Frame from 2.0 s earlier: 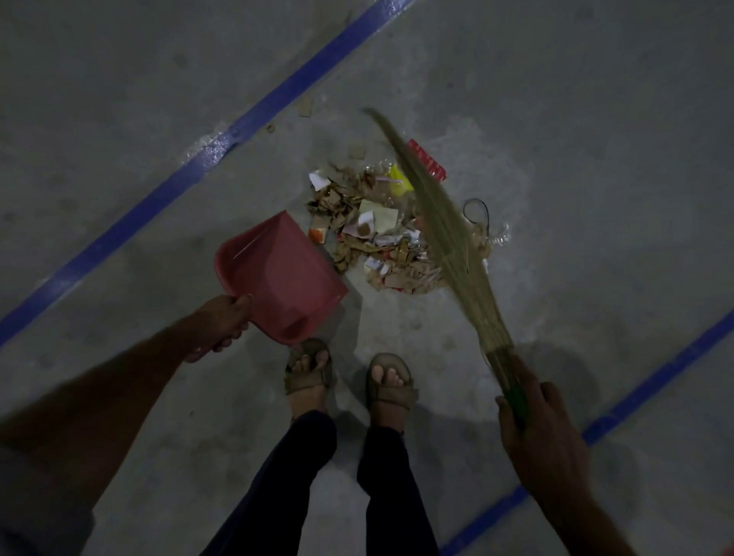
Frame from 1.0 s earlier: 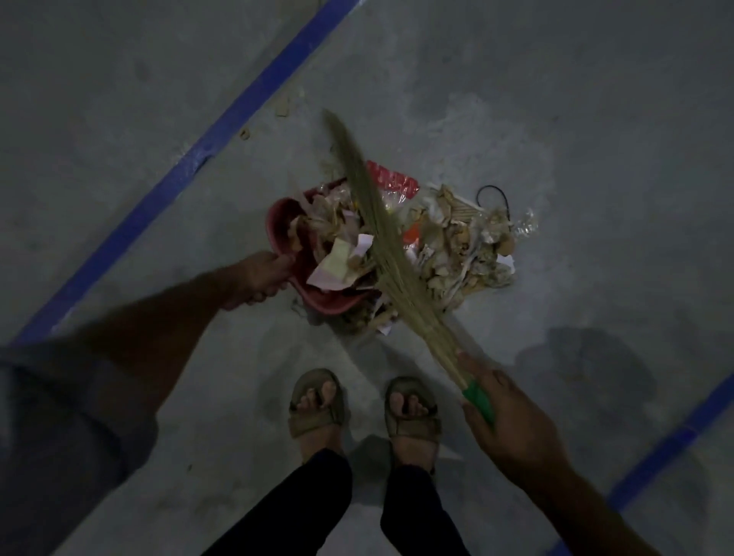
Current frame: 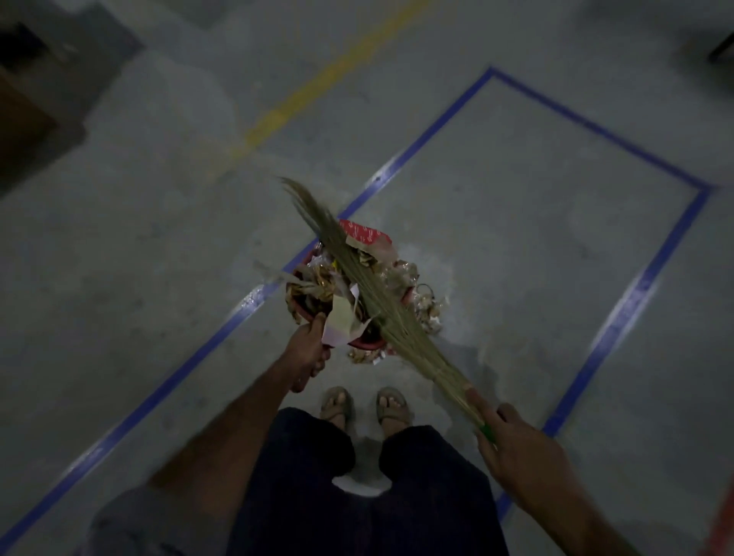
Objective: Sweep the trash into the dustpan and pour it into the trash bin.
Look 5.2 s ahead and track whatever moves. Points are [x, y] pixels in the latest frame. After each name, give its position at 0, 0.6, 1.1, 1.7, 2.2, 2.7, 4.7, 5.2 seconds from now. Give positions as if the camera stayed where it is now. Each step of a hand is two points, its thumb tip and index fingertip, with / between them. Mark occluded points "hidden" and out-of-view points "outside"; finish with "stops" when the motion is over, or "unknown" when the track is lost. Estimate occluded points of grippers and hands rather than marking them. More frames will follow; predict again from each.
red plastic dustpan: [335, 300] [325, 374] [449, 537] outside outside outside hidden outside
grass broom with green handle: [399, 327] [393, 444] outside outside outside outside hidden hidden
pile of paper and cardboard scraps: [344, 284] [342, 357] [467, 503] outside outside outside [403, 320] [403, 320]
left hand: [321, 313]/[332, 341] [296, 391]/[309, 432] [404, 548]/outside outside outside outside unknown
right hand: [475, 428]/[475, 377] outside outside outside outside outside unknown

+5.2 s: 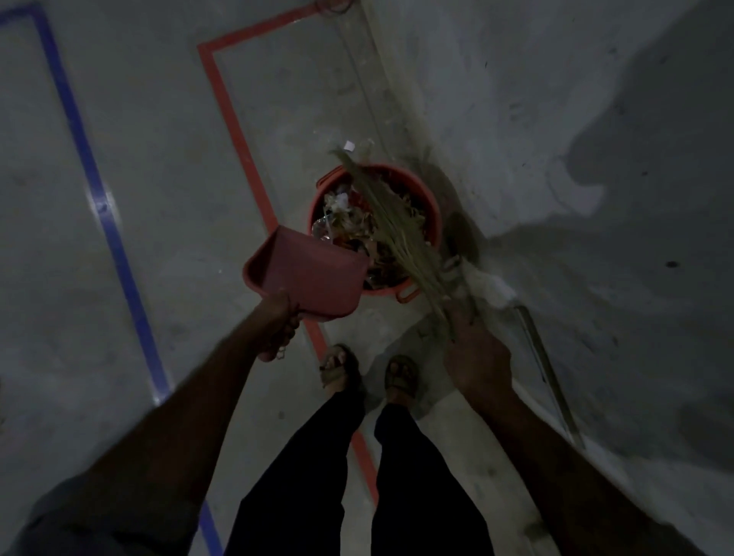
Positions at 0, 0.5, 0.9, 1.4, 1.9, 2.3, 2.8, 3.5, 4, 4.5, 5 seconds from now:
red plastic dustpan: [304, 275] [302, 296] [285, 327] [127, 482] outside outside outside outside outside outside outside
grass broom with green handle: hidden [397, 252] [434, 305] [252, 442] outside outside outside outside outside outside outside
pile of paper and cardboard scraps: [365, 229] [365, 229] [365, 229] [365, 229] [365, 229] [365, 229] [365, 229] [365, 229] [365, 229] outside outside
left hand: [288, 295]/[298, 315] [273, 310]/[285, 345] [253, 351]/[277, 395] [110, 537]/outside outside outside outside outside outside outside outside

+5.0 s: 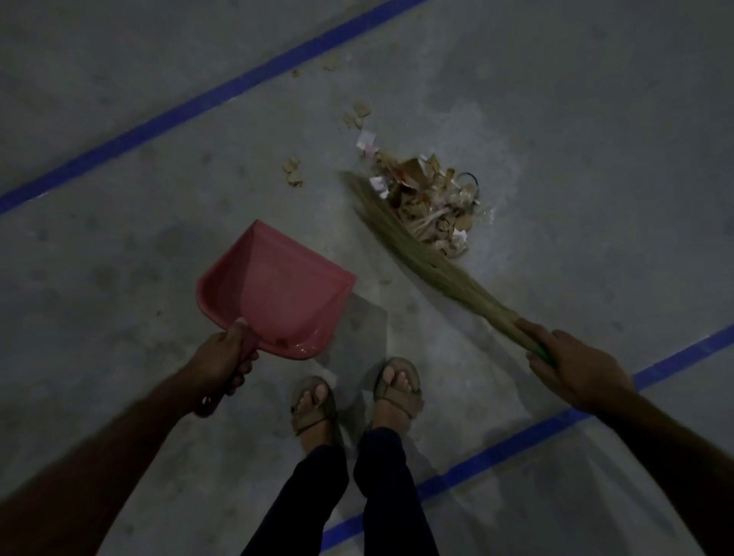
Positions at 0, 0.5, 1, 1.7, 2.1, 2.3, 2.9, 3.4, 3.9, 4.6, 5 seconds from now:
red plastic dustpan: [276, 292] [200, 251] [203, 194] [198, 138] [252, 163] [279, 182] [274, 204] [315, 191] [368, 195] [377, 221] [405, 177]
grass broom with green handle: [451, 279] [354, 249] [335, 216] [294, 91] [373, 213] [377, 230] [400, 252] [490, 253] [459, 254] [408, 265] [467, 274]
pile of paper and cardboard scraps: [427, 203] [421, 199] [421, 199] [421, 199] [426, 193] [427, 187] [420, 186] [420, 186] [417, 196] [377, 213] [391, 162]
left hand: [243, 316]/[256, 355] [162, 281]/[185, 322] [164, 210]/[177, 251] [162, 145]/[169, 186] [215, 166]/[212, 203] [244, 181]/[234, 216] [243, 198]/[229, 230] [292, 177]/[273, 204] [348, 176]/[326, 197] [347, 216]/[339, 250] [336, 189]/[331, 267]
right hand: [529, 355]/[523, 317] [425, 342]/[424, 301] [363, 290]/[373, 264] [299, 138]/[311, 127] [369, 276]/[382, 259] [372, 313]/[393, 293] [413, 373]/[434, 332] [458, 329]/[491, 306] [456, 333]/[476, 305] [404, 388]/[427, 339] [475, 545]/[542, 461]

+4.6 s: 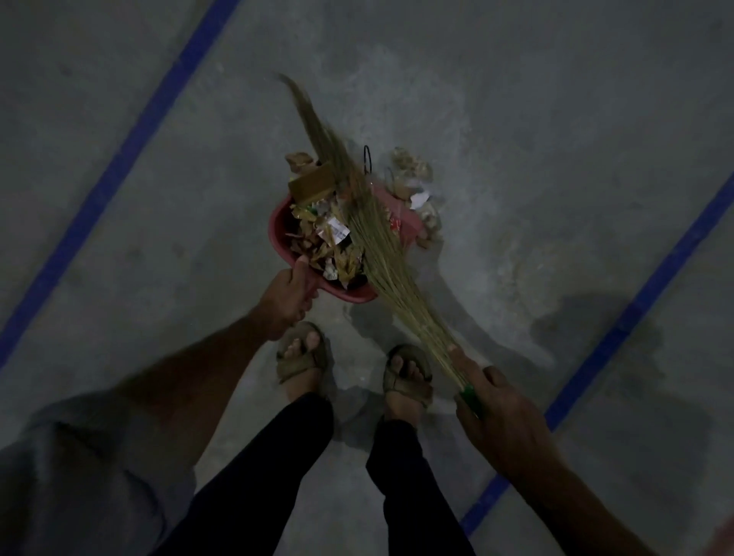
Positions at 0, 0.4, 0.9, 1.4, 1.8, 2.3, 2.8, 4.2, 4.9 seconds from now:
red plastic dustpan: [338, 243] [336, 238] hidden hidden hidden hidden hidden outside outside
grass broom with green handle: [396, 275] [482, 320] hidden hidden hidden hidden hidden outside outside
pile of paper and cardboard scraps: [335, 227] [314, 196] hidden hidden hidden hidden hidden outside [415, 207]
left hand: [304, 255]/[315, 295] [252, 306]/[304, 395] unknown
right hand: [458, 410]/[456, 348] outside/[709, 539] unknown

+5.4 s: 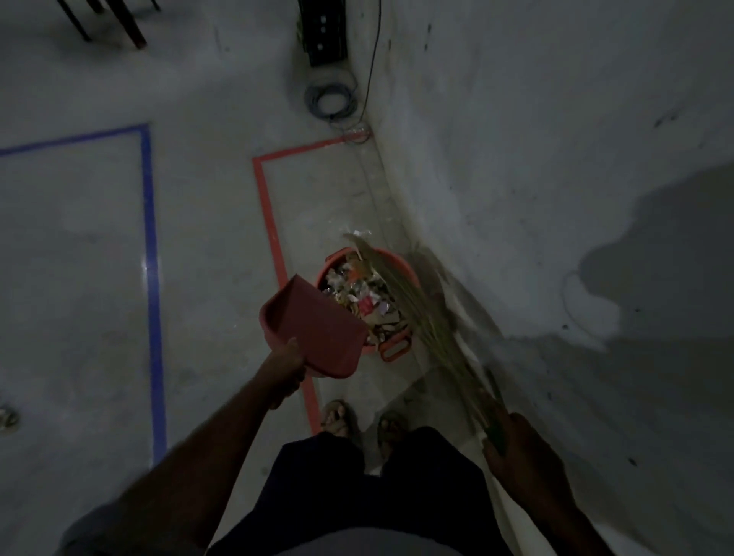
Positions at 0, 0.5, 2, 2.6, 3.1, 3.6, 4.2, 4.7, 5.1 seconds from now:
red plastic dustpan: [312, 328] [299, 317] outside outside outside outside outside outside outside
grass broom with green handle: [438, 336] [389, 304] outside outside outside outside outside outside outside
pile of paper and cardboard scraps: [7, 418] [7, 418] [7, 418] [7, 418] [7, 418] [7, 418] outside outside outside
left hand: [296, 333]/[300, 363] [279, 344]/[302, 377] outside outside outside outside outside outside outside
right hand: [487, 440]/[486, 394] [447, 408]/[450, 352] outside outside outside outside outside outside outside

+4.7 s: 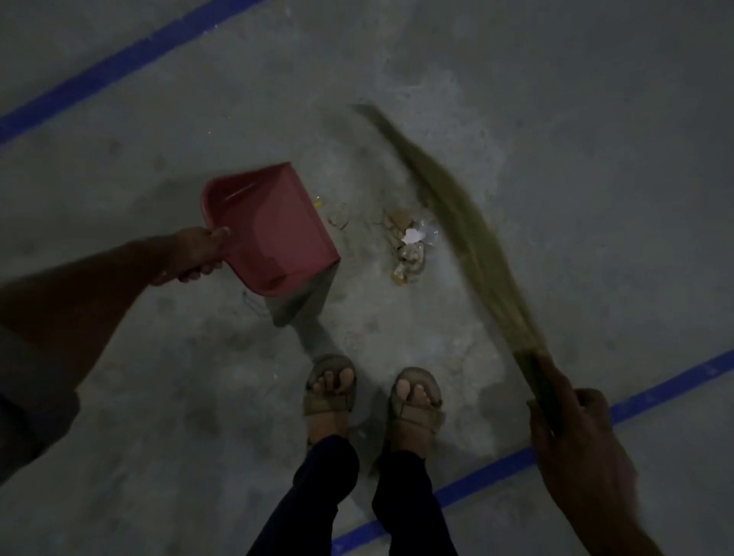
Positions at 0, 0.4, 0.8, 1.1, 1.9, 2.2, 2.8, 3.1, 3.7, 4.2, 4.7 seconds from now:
red plastic dustpan: [270, 230] [331, 231] [311, 261] [340, 279] [265, 286] [262, 280] [166, 304] hidden hidden hidden hidden
grass broom with green handle: [487, 269] [421, 276] [473, 310] [443, 312] [405, 250] [344, 289] [465, 478] hidden hidden hidden hidden
pile of paper and cardboard scraps: [407, 243] [373, 221] [337, 263] [373, 277] [267, 288] [266, 276] [194, 298] hidden hidden hidden hidden
left hand: [229, 225]/[220, 266] [296, 224]/[280, 258] [270, 260]/[257, 297] [301, 283]/[291, 319] [234, 317]/[248, 347] [230, 295]/[240, 329] [45, 436]/[142, 518] unknown
right hand: [531, 411]/[543, 352] [470, 391]/[473, 343] [531, 465]/[539, 399] [498, 432]/[501, 378] [467, 355]/[463, 308] [438, 347]/[420, 310] outside unknown

